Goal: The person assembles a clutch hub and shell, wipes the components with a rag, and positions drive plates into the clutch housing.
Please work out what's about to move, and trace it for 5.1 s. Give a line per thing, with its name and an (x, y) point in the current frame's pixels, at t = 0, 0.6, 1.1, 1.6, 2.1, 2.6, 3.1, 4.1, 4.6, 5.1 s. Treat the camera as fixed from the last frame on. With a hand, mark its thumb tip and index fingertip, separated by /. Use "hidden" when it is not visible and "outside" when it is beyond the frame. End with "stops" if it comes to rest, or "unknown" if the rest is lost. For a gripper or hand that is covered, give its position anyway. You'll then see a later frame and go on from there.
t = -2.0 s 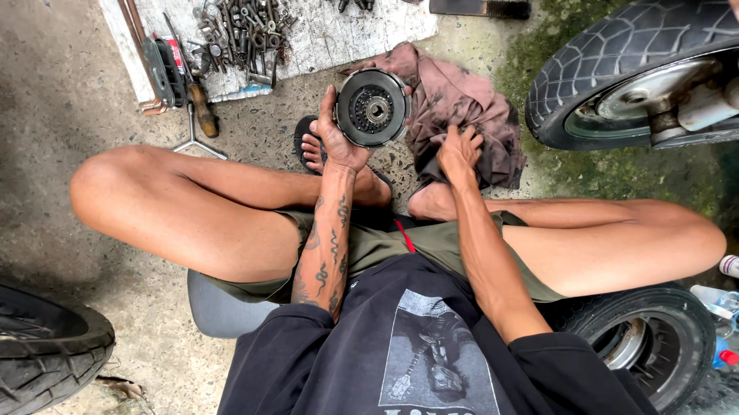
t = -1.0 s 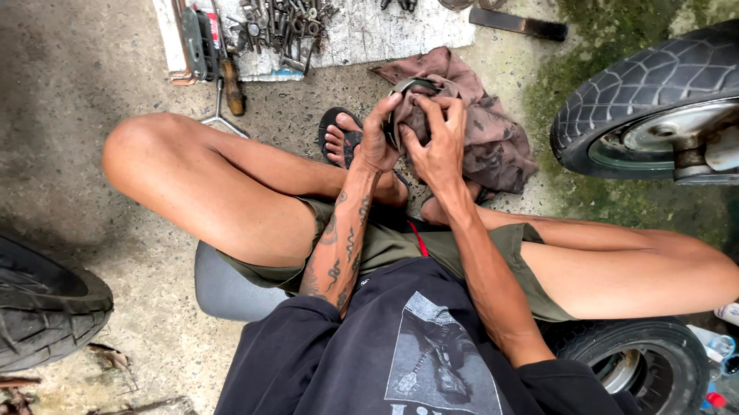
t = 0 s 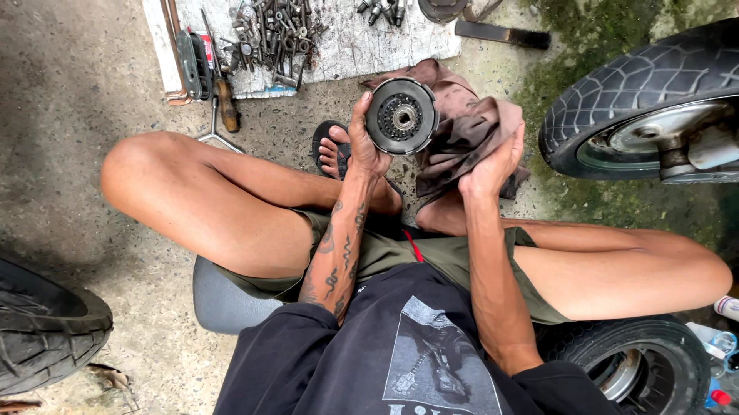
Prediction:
round metal clutch housing with gear hub: (402, 116) (394, 108) (374, 103) (372, 106) (384, 104) (386, 106) (398, 126) (411, 130) (403, 121) (413, 133)
stained pinkish-brown rag: (468, 133) (448, 125) (437, 124) (437, 124) (436, 122) (445, 114) (434, 109) (442, 106) (448, 119) (458, 120)
left hand: (366, 95)/(385, 88) (364, 95)/(377, 88) (342, 95)/(352, 87) (340, 97)/(349, 91) (356, 91)/(367, 85) (384, 103)/(384, 104) (397, 108)/(397, 107) (408, 112)/(406, 112) (384, 94)/(394, 94) (393, 104)/(400, 111)
right hand: (509, 126)/(502, 122) (480, 128)/(473, 112) (474, 144)/(465, 107) (553, 94)/(536, 70) (459, 120)/(456, 131) (383, 129)/(389, 103) (442, 111)/(453, 93) (444, 115)/(445, 98) (488, 115)/(479, 104) (511, 109)/(525, 105)

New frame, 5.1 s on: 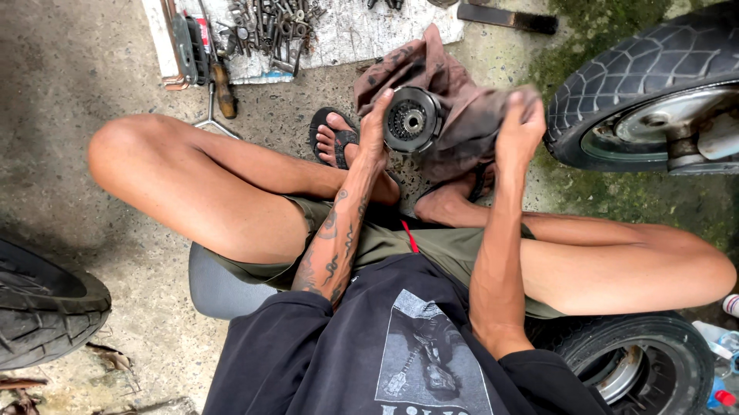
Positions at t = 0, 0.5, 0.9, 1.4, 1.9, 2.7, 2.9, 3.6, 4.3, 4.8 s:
round metal clutch housing with gear hub: (411, 120) (404, 104) (407, 100) (406, 101) (410, 102) (419, 97) (416, 98) (409, 103) (400, 100) (409, 109)
stained pinkish-brown rag: (456, 106) (447, 88) stops
left hand: (390, 90)/(399, 98) (384, 91)/(390, 89) (385, 87)/(394, 83) (382, 86)/(392, 82) (387, 84)/(395, 86) (397, 88)/(406, 78) (384, 81)/(402, 78) (376, 84)/(397, 82) (363, 82)/(388, 74) (366, 78)/(413, 86)
right hand: (511, 94)/(526, 90) (399, 121)/(415, 98) (426, 129)/(404, 105) (394, 119)/(417, 90) (412, 112)/(427, 90) (428, 110)/(441, 86) (417, 114)/(432, 88) (425, 101)/(439, 132) (441, 91)/(454, 89) (440, 109)/(434, 109)

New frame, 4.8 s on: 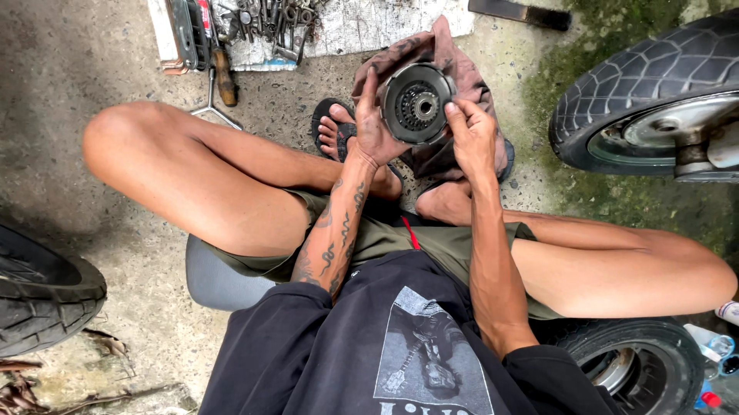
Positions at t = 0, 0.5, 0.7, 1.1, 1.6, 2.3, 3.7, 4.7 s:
left hand: (375, 70)/(424, 80) (378, 78)/(417, 67) (377, 76)/(420, 69) (382, 74)/(434, 67) (379, 69)/(423, 71) (379, 70)/(413, 74) (380, 81)/(411, 82) (374, 64)/(418, 65)
right hand: (450, 104)/(444, 104) (402, 124)/(417, 90) (423, 101)/(451, 138) (400, 118)/(434, 119) (428, 126)/(419, 90) (414, 127)/(416, 111) (420, 101)/(440, 132) (416, 123)/(420, 85)

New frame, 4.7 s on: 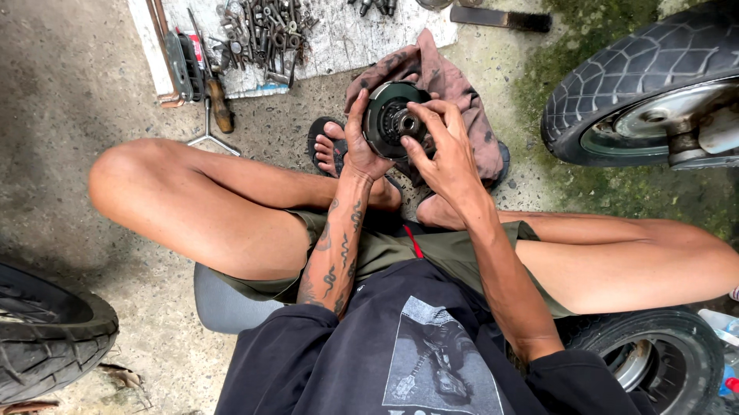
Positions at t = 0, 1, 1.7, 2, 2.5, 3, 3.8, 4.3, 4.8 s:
round metal clutch housing with gear hub: (397, 120) (392, 119) (378, 107) (379, 108) (383, 83) (383, 83) (389, 119) (381, 124) (398, 128)
stained pinkish-brown rag: (446, 92) (439, 109) (447, 118) (442, 120) (442, 111) (442, 111) (442, 111) (467, 140) (450, 120)
brown ring-shaped clutch friction plate: hidden outside outside outside outside outside (439, 79) (434, 94) (459, 108)
left hand: (362, 85)/(405, 82) (359, 88)/(400, 75) (340, 86)/(382, 75) (344, 87)/(386, 77) (349, 66)/(389, 58) (346, 63)/(392, 52) (350, 101)/(379, 87) (342, 94)/(385, 86) (372, 99)/(404, 93)
right hand: (407, 139)/(408, 103) (464, 133)/(466, 126) (474, 142)/(504, 134) (434, 68)/(445, 47) (412, 8)/outside (413, 36)/(423, 24) (436, 130)/(427, 111) (443, 164)/(457, 146) (483, 111)/(483, 106)

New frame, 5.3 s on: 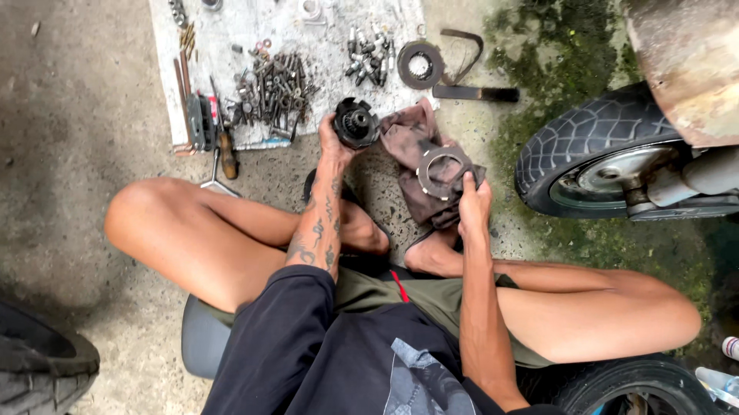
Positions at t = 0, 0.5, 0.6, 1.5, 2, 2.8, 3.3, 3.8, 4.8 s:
round metal clutch housing with gear hub: (357, 122) (343, 107) stops
stained pinkish-brown rag: (425, 161) (419, 157) (418, 154) (421, 154) (412, 163) (406, 168) (402, 182) (402, 178) (425, 160)
brown ring-shaped clutch friction plate: (445, 173) (434, 172) (433, 171) (393, 178) (360, 149) (402, 160) (402, 148) (401, 151) (360, 150)
left hand: (334, 109)/(350, 111) (327, 102)/(331, 108) (330, 106)/(330, 115) (381, 150)/(387, 156) (329, 124)/(344, 137) (381, 144)/(389, 145) (388, 149)/(391, 138) (383, 145)/(383, 142) (340, 125)/(375, 113)
right hand: (469, 172)/(469, 168) (455, 172)/(454, 169) (454, 169)/(454, 166) (413, 155)/(406, 166) (441, 161)/(452, 167) (447, 143)/(430, 150) (429, 153)/(429, 147) (425, 155)/(426, 151) (455, 160)/(455, 156)

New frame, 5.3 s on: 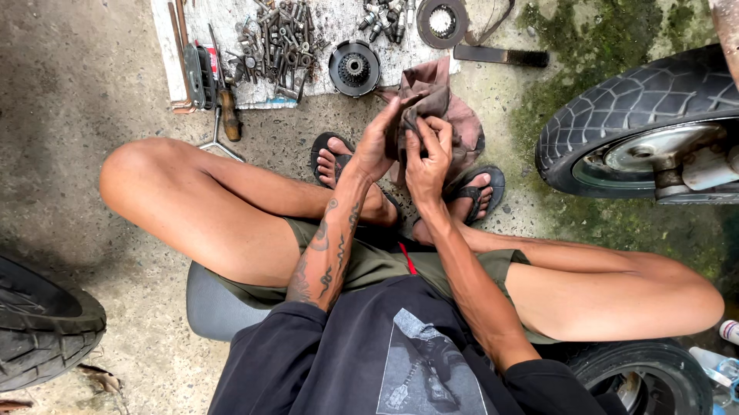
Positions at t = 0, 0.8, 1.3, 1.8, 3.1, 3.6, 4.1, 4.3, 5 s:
stained pinkish-brown rag: (439, 118) (430, 119) (426, 130) (428, 128) (433, 120) (429, 117) (431, 121) (433, 117) (429, 113)
brown ring-shaped clutch friction plate: (398, 127) (398, 129) (413, 124) (391, 133) (400, 147) (392, 156) (397, 150) (398, 155) (409, 142)
left hand: (396, 99)/(417, 95) (397, 98)/(419, 124) (407, 124)/(417, 120) (387, 107)/(397, 110) (409, 121)/(414, 118) (410, 137)/(410, 139) (408, 126)/(409, 129) (412, 127)/(411, 127) (412, 117)/(416, 130)
right hand: (412, 131)/(415, 118) (428, 127)/(422, 113) (437, 128)/(436, 123) (458, 118)/(454, 117) (438, 127)/(432, 131) (411, 136)/(413, 137) (444, 121)/(441, 121) (422, 132)/(425, 130) (438, 124)/(436, 123)

